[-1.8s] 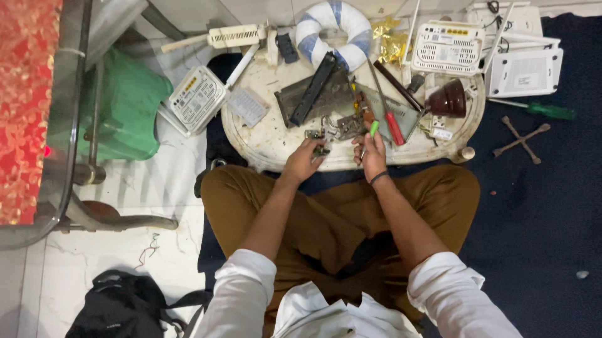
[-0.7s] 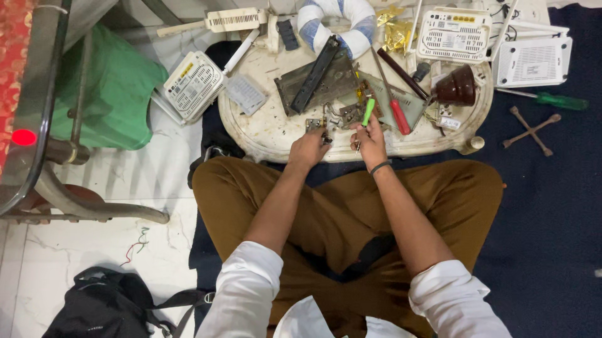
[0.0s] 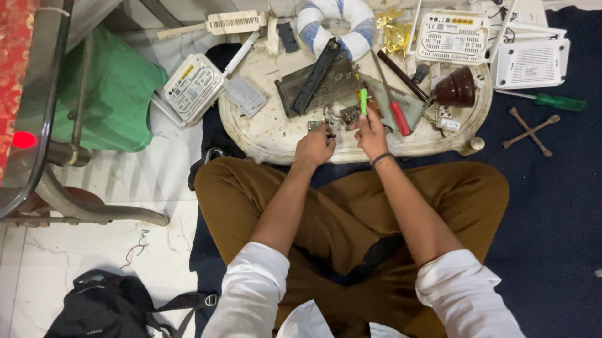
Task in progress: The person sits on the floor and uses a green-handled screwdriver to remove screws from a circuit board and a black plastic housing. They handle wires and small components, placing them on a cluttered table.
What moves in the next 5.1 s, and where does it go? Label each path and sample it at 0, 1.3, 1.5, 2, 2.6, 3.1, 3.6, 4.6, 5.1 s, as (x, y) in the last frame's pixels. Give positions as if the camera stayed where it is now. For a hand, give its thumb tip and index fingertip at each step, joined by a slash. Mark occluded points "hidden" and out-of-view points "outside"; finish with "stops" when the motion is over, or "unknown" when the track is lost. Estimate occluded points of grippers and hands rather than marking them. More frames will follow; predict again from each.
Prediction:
green-handled screwdriver: (363, 103) (348, 118) (347, 117) (343, 115) (343, 133) (343, 132) (363, 103) (350, 110) (364, 96)
flat grey ribbon cable: hidden (329, 120) (330, 118) (323, 108) (326, 119) (328, 127) (324, 131) (330, 150) (334, 141)
small square circuit board with push buttons: (318, 132) (325, 89) stops
left hand: (333, 141)/(327, 131) (329, 119)/(332, 121) (330, 118)/(333, 114) (315, 106)/(318, 104) (317, 108)/(330, 108) (333, 114)/(340, 120) (332, 108)/(339, 116) (341, 126)/(344, 136) (341, 130)/(344, 124)
right hand: (361, 116)/(360, 106) (340, 121)/(345, 113) (341, 119)/(346, 111) (339, 119)/(348, 107) (342, 132)/(342, 119) (341, 137)/(338, 124) (351, 113)/(349, 107) (342, 119)/(344, 119) (357, 107)/(354, 112)

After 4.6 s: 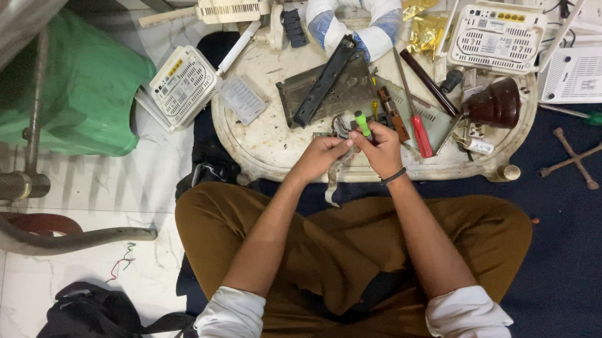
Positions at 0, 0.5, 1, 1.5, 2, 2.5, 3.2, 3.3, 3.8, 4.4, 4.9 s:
green-handled screwdriver: (363, 125) (383, 109) (401, 100) (395, 107) (396, 111) (397, 119) (380, 112) (379, 110) (372, 111) (370, 110) (367, 110)
flat grey ribbon cable: (336, 170) (342, 160) (332, 156) (332, 159) (332, 150) (325, 162) (333, 159) (333, 159) (345, 140) stops
left hand: (352, 143)/(354, 153) (351, 147)/(356, 139) (340, 138)/(346, 130) (345, 140)/(352, 130) (333, 133)/(347, 126) (335, 127)/(346, 149) (349, 133)/(353, 135) (348, 136)/(352, 136) (350, 142)/(349, 146) stops
right hand: (354, 135)/(355, 135) (372, 121)/(369, 126) (391, 115)/(398, 109) (392, 125)/(401, 114) (390, 124)/(399, 118) (371, 124)/(370, 115) (362, 129)/(362, 130) (363, 129)/(362, 129) (359, 129)/(359, 131) (359, 128)/(368, 140) (358, 130)/(361, 137)

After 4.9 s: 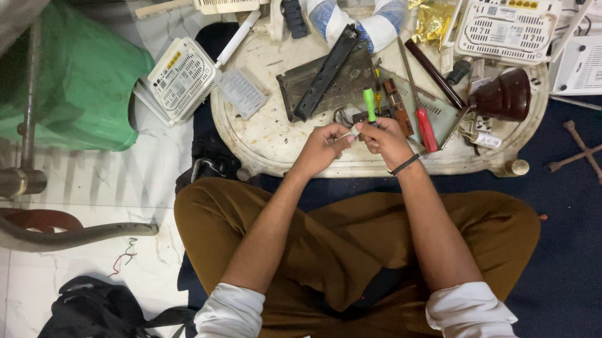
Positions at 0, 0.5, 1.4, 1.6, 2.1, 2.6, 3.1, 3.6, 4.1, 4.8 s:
green-handled screwdriver: (370, 105) (409, 92) (426, 86) (434, 87) (440, 88) (438, 88) (434, 86) (435, 84) (430, 84) (427, 85)
flat grey ribbon cable: (348, 136) (356, 129) (389, 119) (389, 125) (390, 123) (389, 121) stops
small square circuit board with push buttons: (326, 144) (326, 144) (326, 144) (326, 144) (326, 141) (322, 140) (318, 138) (315, 141) stops
left hand: (353, 140)/(351, 142) (350, 135)/(356, 136) (329, 115)/(338, 117) (328, 123)/(325, 121) (342, 161)/(311, 125) (335, 158)/(313, 127) (333, 158)/(307, 126) (299, 144)/(302, 130) (295, 134)/(298, 128) (303, 141)/(301, 135)
right hand: (360, 125)/(364, 133) (387, 106)/(389, 114) (411, 101)/(396, 104) (421, 100)/(405, 101) (424, 99)/(407, 100) (422, 99)/(405, 101) (416, 100)/(401, 100) (417, 102)/(402, 102) (418, 100)/(399, 106) (416, 100)/(396, 107)

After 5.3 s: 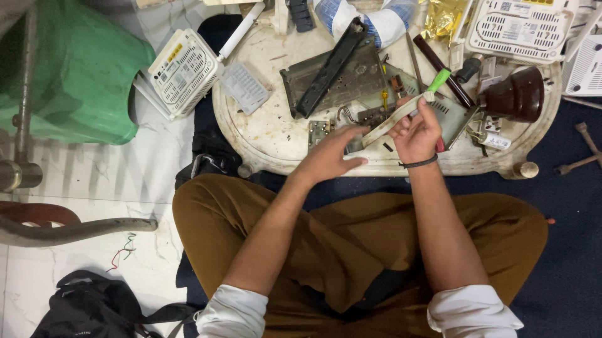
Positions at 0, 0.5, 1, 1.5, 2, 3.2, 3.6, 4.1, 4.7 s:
green-handled screwdriver: (437, 82) (441, 88) (448, 91) (405, 97) (388, 109) (401, 94) (423, 97) (407, 138) (405, 139)
flat grey ribbon cable: (391, 119) (384, 115) (383, 123) (359, 126) (342, 136) (340, 138) (335, 147) stops
left hand: (364, 161)/(366, 130) (360, 151)/(362, 134) (353, 148)/(366, 135) (363, 140)/(361, 122) (356, 132)/(356, 125) (354, 129)/(355, 117) (345, 123)/(351, 125) (339, 119)/(351, 121) (344, 122)/(354, 121)
right hand: (426, 97)/(403, 105) (416, 99)/(408, 90) (411, 97)/(419, 103) (384, 111)/(382, 112) (369, 124)/(368, 125) (383, 110)/(372, 109) (411, 101)/(375, 112) (366, 124)/(366, 118) (364, 125)/(365, 119)

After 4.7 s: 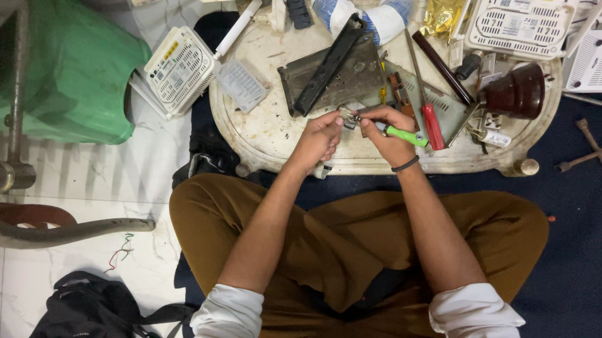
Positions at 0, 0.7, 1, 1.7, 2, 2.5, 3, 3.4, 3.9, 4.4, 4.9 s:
green-handled screwdriver: (404, 136) (391, 145) (401, 142) (393, 146) (403, 138) stops
right hand: (363, 122)/(363, 116) (356, 129)/(356, 123) (364, 121)/(366, 117) (357, 131)/(357, 126) (365, 119)/(367, 113) (359, 125)/(360, 120) stops

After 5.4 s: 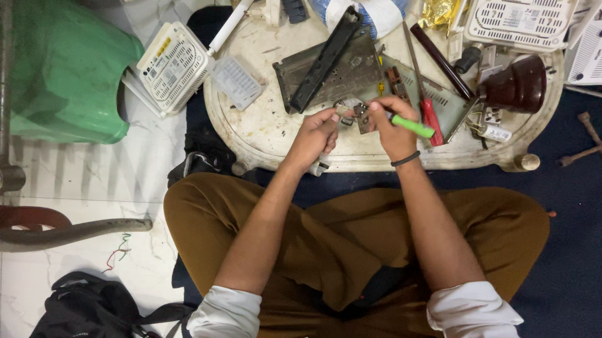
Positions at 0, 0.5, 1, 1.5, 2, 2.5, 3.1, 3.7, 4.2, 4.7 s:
green-handled screwdriver: (411, 126) (422, 116) (359, 133) (396, 95) (393, 92) (390, 100) (412, 103) (415, 111) (402, 106) (408, 110)
flat grey ribbon cable: (327, 140) (332, 129) (336, 132) (372, 99) (377, 96) (376, 111) (426, 81) (426, 86) (415, 82) (426, 86)
left hand: (338, 116)/(351, 113) (331, 115)/(339, 97) (323, 99)/(326, 88) (356, 146)/(367, 137) (358, 142)/(370, 123) (346, 122)/(357, 108) (347, 123)/(349, 115) (348, 125)/(352, 106) (351, 130)/(353, 107) (353, 133)/(356, 106)
right hand: (371, 105)/(369, 105) (400, 97)/(371, 116) (343, 145)/(343, 138) (374, 100)/(374, 100) (380, 98)/(377, 111) (377, 118)/(372, 110) (384, 112)/(382, 91) (383, 120)/(379, 92) (366, 118)/(369, 106) (365, 123)/(374, 110)

